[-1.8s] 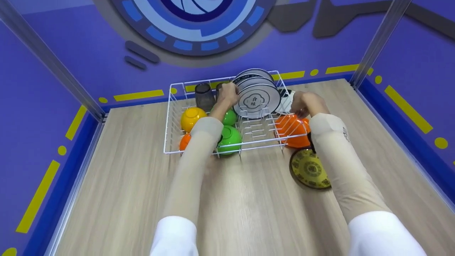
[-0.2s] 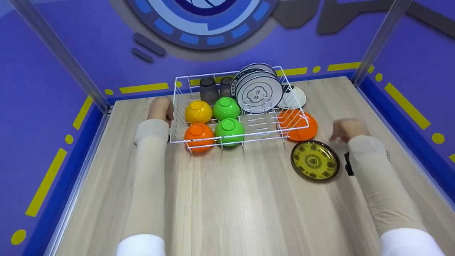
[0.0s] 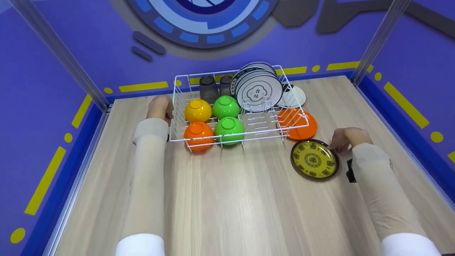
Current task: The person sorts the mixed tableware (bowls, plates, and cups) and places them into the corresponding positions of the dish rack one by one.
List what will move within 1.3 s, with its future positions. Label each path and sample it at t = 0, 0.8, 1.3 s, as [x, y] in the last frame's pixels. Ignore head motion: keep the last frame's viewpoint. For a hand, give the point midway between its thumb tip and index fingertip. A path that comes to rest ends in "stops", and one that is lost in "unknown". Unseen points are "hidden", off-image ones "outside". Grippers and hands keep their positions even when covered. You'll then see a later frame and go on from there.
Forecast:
amber patterned glass plate: [314, 159] [309, 108] [305, 69]
left hand: [175, 119] [177, 118] [201, 90]

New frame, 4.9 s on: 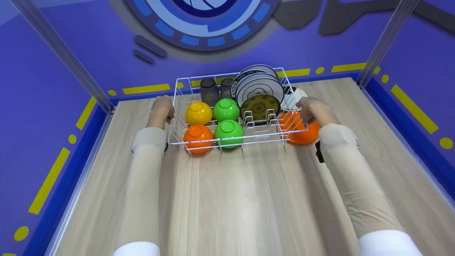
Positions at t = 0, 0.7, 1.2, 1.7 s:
orange plate: [299, 128] [299, 128] [311, 120] hidden
right hand: [302, 116] [321, 132] [336, 122] unknown

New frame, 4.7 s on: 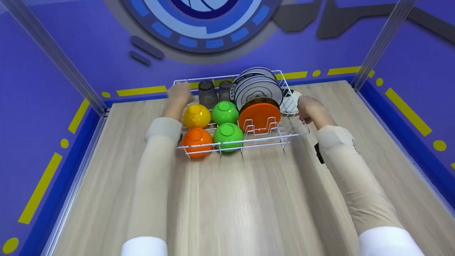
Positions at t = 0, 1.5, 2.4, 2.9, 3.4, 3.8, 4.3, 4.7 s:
cream plate with black patch and floral motif: [289, 102] [289, 102] [298, 102] [330, 73] [303, 66] [269, 81] [266, 95] [260, 102]
left hand: [194, 99] [175, 130] [175, 130] [175, 129] [183, 110] [244, 80] [248, 92] [245, 98]
right hand: [305, 120] [304, 115] [316, 112] [353, 83] [331, 70] [298, 83] [292, 95] [297, 106]

